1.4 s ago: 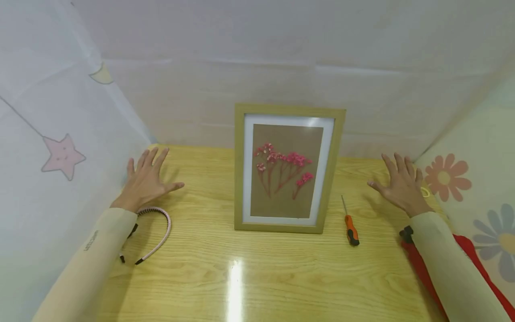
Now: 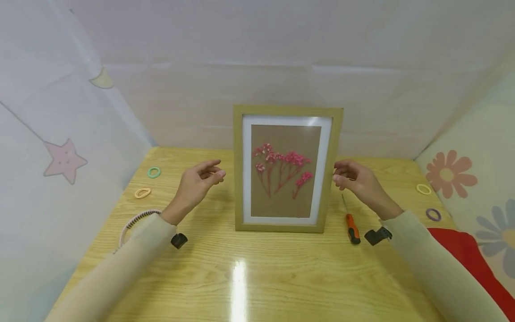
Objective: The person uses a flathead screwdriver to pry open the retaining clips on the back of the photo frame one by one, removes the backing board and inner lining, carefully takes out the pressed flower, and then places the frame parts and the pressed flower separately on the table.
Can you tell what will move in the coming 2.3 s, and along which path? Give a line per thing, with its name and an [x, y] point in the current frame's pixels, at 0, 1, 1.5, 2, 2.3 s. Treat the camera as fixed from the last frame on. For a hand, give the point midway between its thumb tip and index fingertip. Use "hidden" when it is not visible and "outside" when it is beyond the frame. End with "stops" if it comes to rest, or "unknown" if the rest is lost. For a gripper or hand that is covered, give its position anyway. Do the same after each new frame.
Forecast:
wooden photo frame: [285, 172] [286, 170] [288, 159] [284, 182] [282, 194]
left hand: [216, 166] [227, 176] [225, 169] [226, 175] [229, 190]
right hand: [327, 173] [323, 184] [327, 172] [328, 172] [320, 188]

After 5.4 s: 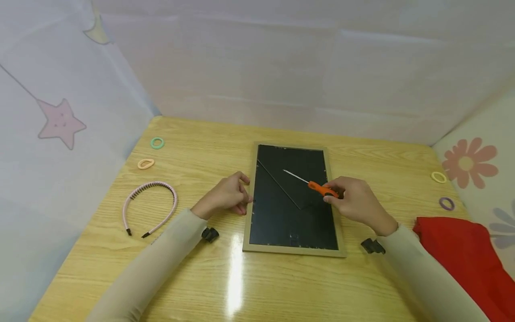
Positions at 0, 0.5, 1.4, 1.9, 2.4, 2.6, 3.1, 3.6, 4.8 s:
orange-handled flathead screwdriver: [315, 186] [290, 202] [289, 203] [287, 202] [286, 199] [284, 195] [267, 181] [250, 177] [284, 162]
right hand: [317, 195] [295, 205] [293, 207] [293, 206] [291, 202] [288, 196] [261, 178] [240, 177] [284, 154]

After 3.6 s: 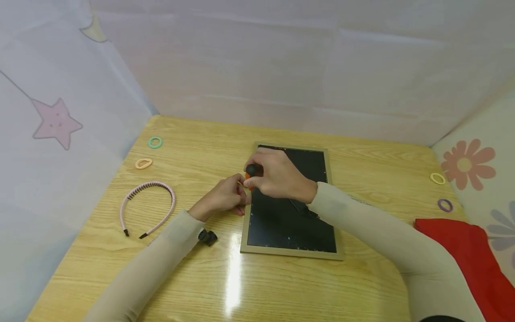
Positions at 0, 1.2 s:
orange-handled flathead screwdriver: [249, 178] [283, 163]
right hand: [239, 178] [284, 155]

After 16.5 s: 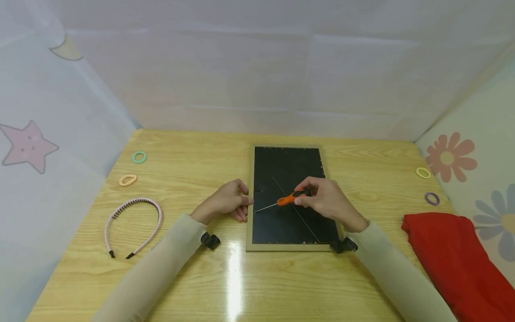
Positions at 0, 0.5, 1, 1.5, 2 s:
orange-handled flathead screwdriver: [283, 201] [268, 193] [249, 193] [253, 195] [284, 166]
left hand: [244, 198] [245, 198] [244, 198] [244, 198] [243, 180]
right hand: [288, 196] [264, 184] [237, 190] [242, 185] [287, 157]

